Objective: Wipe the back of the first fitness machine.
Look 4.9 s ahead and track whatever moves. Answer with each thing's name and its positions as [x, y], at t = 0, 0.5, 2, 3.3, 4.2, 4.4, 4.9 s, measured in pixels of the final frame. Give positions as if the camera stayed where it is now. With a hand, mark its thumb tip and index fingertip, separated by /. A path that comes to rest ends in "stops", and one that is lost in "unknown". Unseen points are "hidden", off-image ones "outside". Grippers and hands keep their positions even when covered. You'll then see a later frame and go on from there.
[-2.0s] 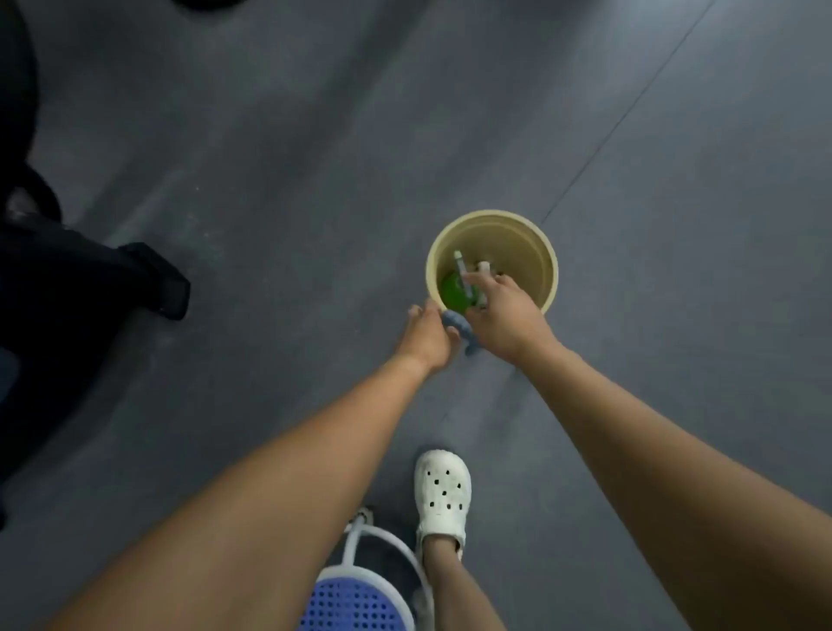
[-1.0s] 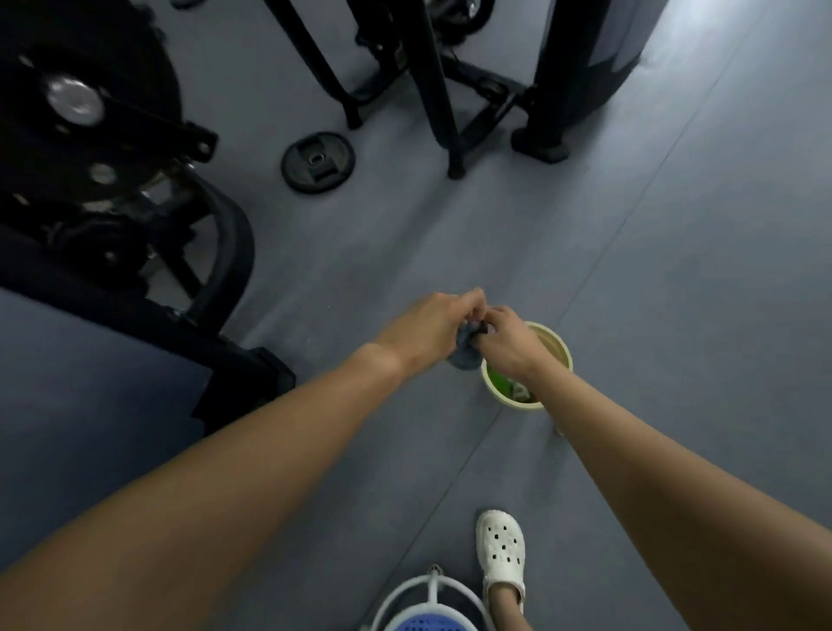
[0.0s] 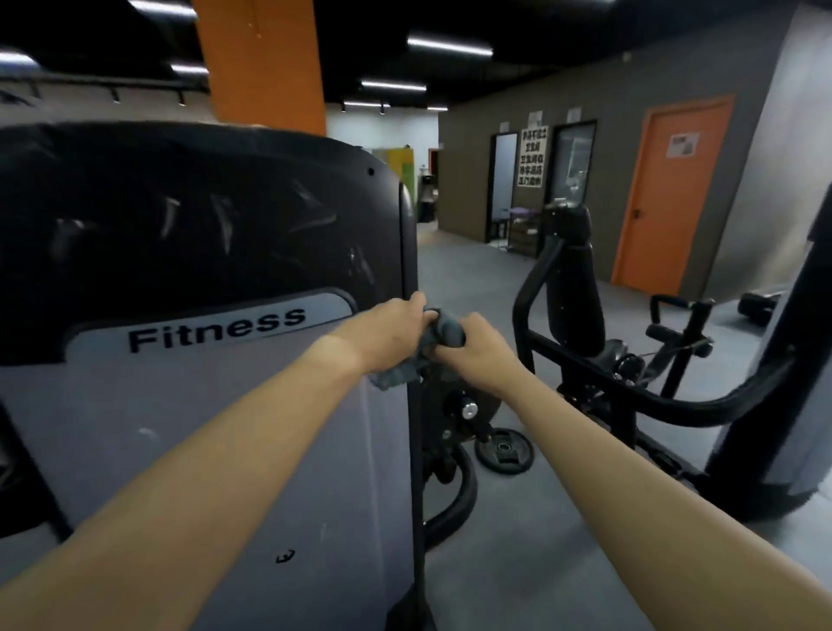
blue-gray rag: [424, 347] [416, 297] [372, 275] [379, 268] [295, 242] [353, 254] [365, 277]
left hand: [431, 313]/[416, 321] [417, 278]/[430, 266] [343, 236]/[351, 235] [320, 278]/[312, 232] [272, 288]/[278, 279] [285, 288]/[275, 271] [321, 286]/[316, 261]
right hand: [429, 354]/[450, 359] [416, 281]/[416, 279] [368, 262]/[362, 270] [360, 282]/[368, 273] [297, 289]/[292, 252] [347, 273]/[351, 255] [346, 285]/[354, 276]

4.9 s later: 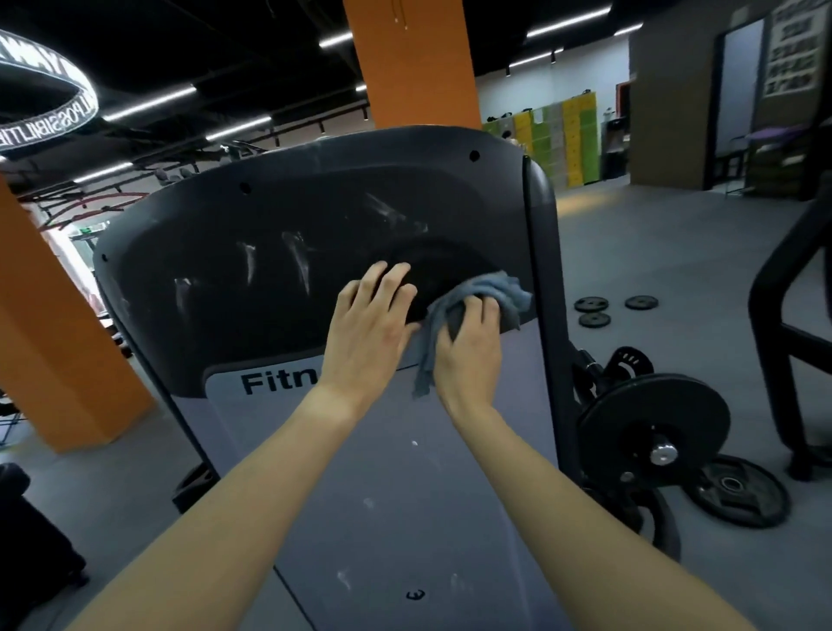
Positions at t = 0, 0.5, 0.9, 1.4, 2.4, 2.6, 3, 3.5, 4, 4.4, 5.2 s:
blue-gray rag: [471, 301] [468, 294] [488, 274] [465, 251] [387, 224] [441, 264] [408, 253] [448, 242] [448, 243] [403, 227] [312, 281]
left hand: [409, 321]/[402, 289] [408, 316]/[396, 281] [413, 321]/[400, 280] [385, 318]/[365, 265] [369, 336]/[352, 270] [358, 335]/[353, 268] [346, 323]/[352, 268] [345, 276]/[355, 259] [361, 266]/[368, 255] [301, 253]/[310, 253] [266, 329]/[269, 314]
right hand: [444, 315]/[457, 300] [446, 310]/[462, 289] [469, 301]/[473, 272] [433, 287]/[445, 254] [379, 265]/[372, 242] [422, 292]/[426, 279] [412, 293]/[399, 266] [442, 281]/[438, 258] [437, 272]/[433, 258] [402, 273]/[388, 241] [326, 328]/[306, 302]

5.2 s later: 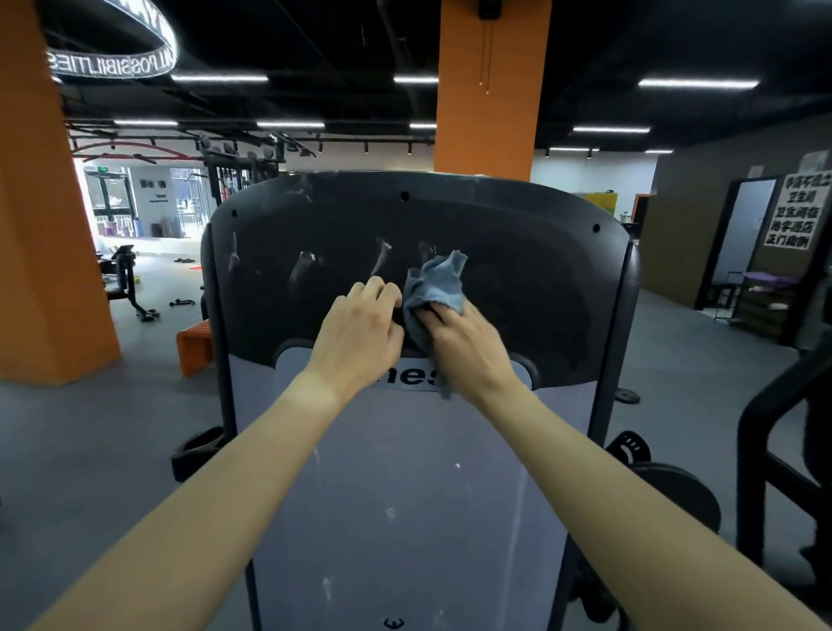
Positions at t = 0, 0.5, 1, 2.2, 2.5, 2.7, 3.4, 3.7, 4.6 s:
blue-gray rag: [433, 291] [439, 278] [460, 263] [567, 315] [576, 275] [574, 353] [587, 303] [592, 338] [561, 365]
left hand: [385, 321]/[390, 308] [374, 328]/[385, 301] [381, 328]/[396, 295] [510, 320]/[531, 283] [528, 315]/[539, 276] [524, 321]/[535, 280] [531, 325]/[541, 294] [523, 326]/[542, 293] [486, 341]/[508, 304]
right hand: [431, 336]/[421, 308] [444, 314]/[437, 298] [447, 278]/[464, 249] [556, 320]/[585, 296] [545, 300]/[571, 263] [572, 351]/[589, 335] [573, 315]/[587, 290] [583, 340]/[589, 326] [549, 374]/[554, 363]

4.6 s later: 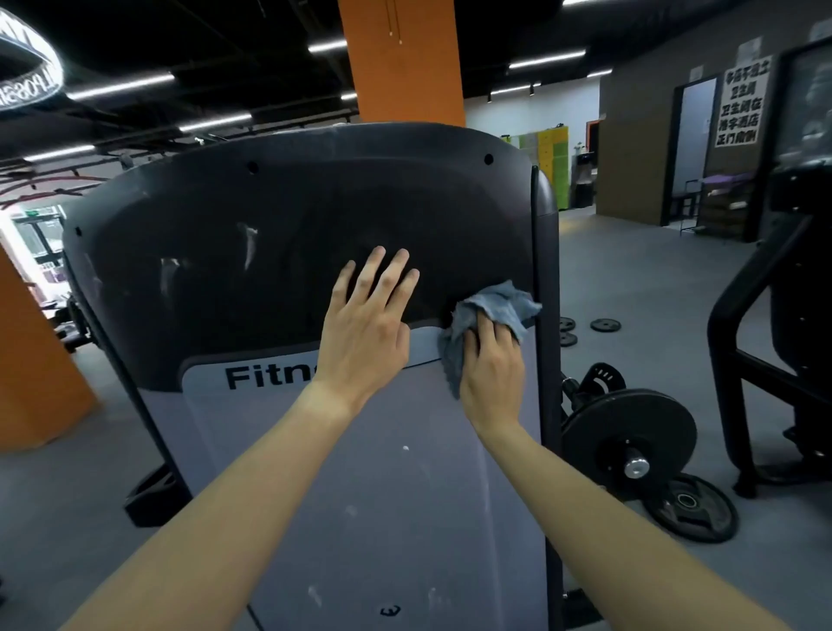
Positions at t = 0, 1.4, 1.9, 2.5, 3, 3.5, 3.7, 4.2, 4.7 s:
blue-gray rag: [485, 317] [342, 202] [290, 232] [232, 255] [302, 213] [374, 236] [409, 243] [420, 206] [376, 183]
left hand: [391, 311]/[406, 264] [258, 278]/[245, 225] [205, 288]/[187, 237] [174, 303]/[160, 250] [216, 296]/[205, 242] [285, 288]/[275, 228] [307, 288]/[297, 227] [322, 270]/[317, 212] [328, 268]/[320, 216]
right hand: [473, 331]/[479, 317] [346, 226]/[346, 206] [284, 245]/[291, 243] [240, 253]/[244, 254] [319, 235]/[306, 205] [384, 255]/[382, 222] [396, 259]/[415, 226] [394, 228]/[419, 188] [357, 218]/[363, 177]

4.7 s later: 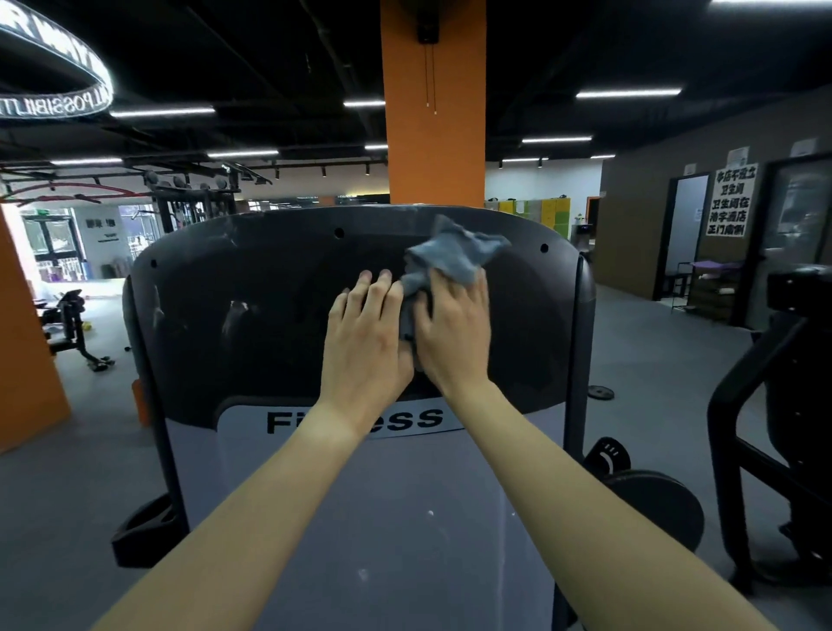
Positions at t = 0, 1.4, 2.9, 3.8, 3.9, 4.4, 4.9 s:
blue-gray rag: [446, 260] [534, 400] [424, 287] [311, 284] [312, 274] [261, 302] [215, 303]
left hand: [393, 331]/[392, 283] [459, 385]/[471, 337] [307, 360]/[310, 328] [270, 356]/[269, 321] [261, 355]/[258, 319] [214, 376]/[194, 336] [191, 397]/[172, 353]
right hand: [425, 289]/[435, 253] [528, 407]/[536, 392] [416, 305]/[415, 306] [325, 309]/[310, 287] [324, 301]/[310, 270] [280, 322]/[269, 292] [238, 321]/[228, 295]

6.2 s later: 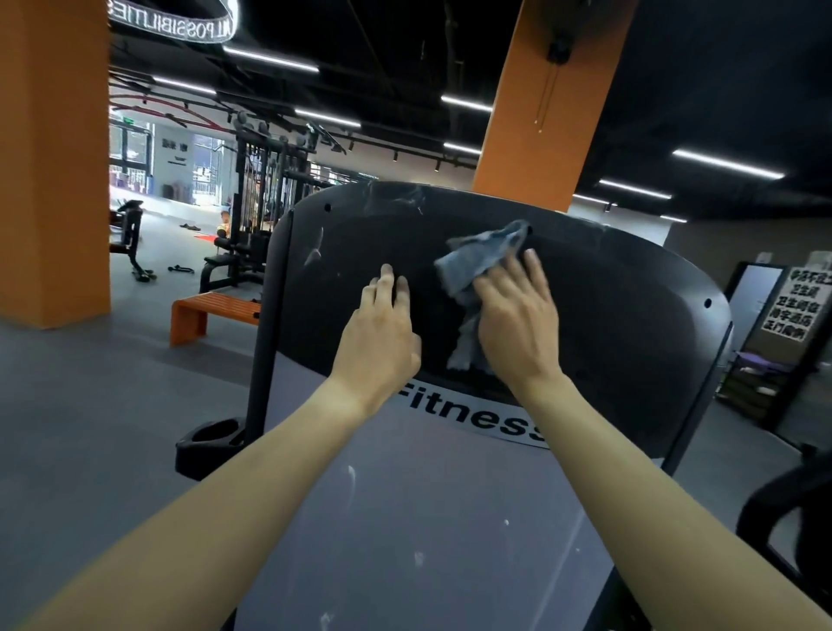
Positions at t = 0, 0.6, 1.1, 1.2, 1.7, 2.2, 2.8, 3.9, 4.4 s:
blue-gray rag: [476, 267] [390, 238] [324, 244] [319, 252] [306, 254] [317, 270] [348, 288] [315, 303] [429, 289]
left hand: [406, 333]/[395, 281] [343, 308]/[346, 305] [288, 311]/[288, 320] [283, 313]/[283, 322] [269, 320]/[271, 328] [272, 326]/[277, 332] [314, 324]/[315, 327] [281, 328]/[286, 334] [365, 339]/[362, 321]
right hand: [491, 289]/[481, 263] [403, 268]/[391, 233] [342, 264]/[333, 229] [328, 283]/[315, 242] [311, 283]/[302, 240] [329, 304]/[319, 256] [363, 314]/[357, 282] [329, 340]/[319, 297] [448, 315]/[440, 280]

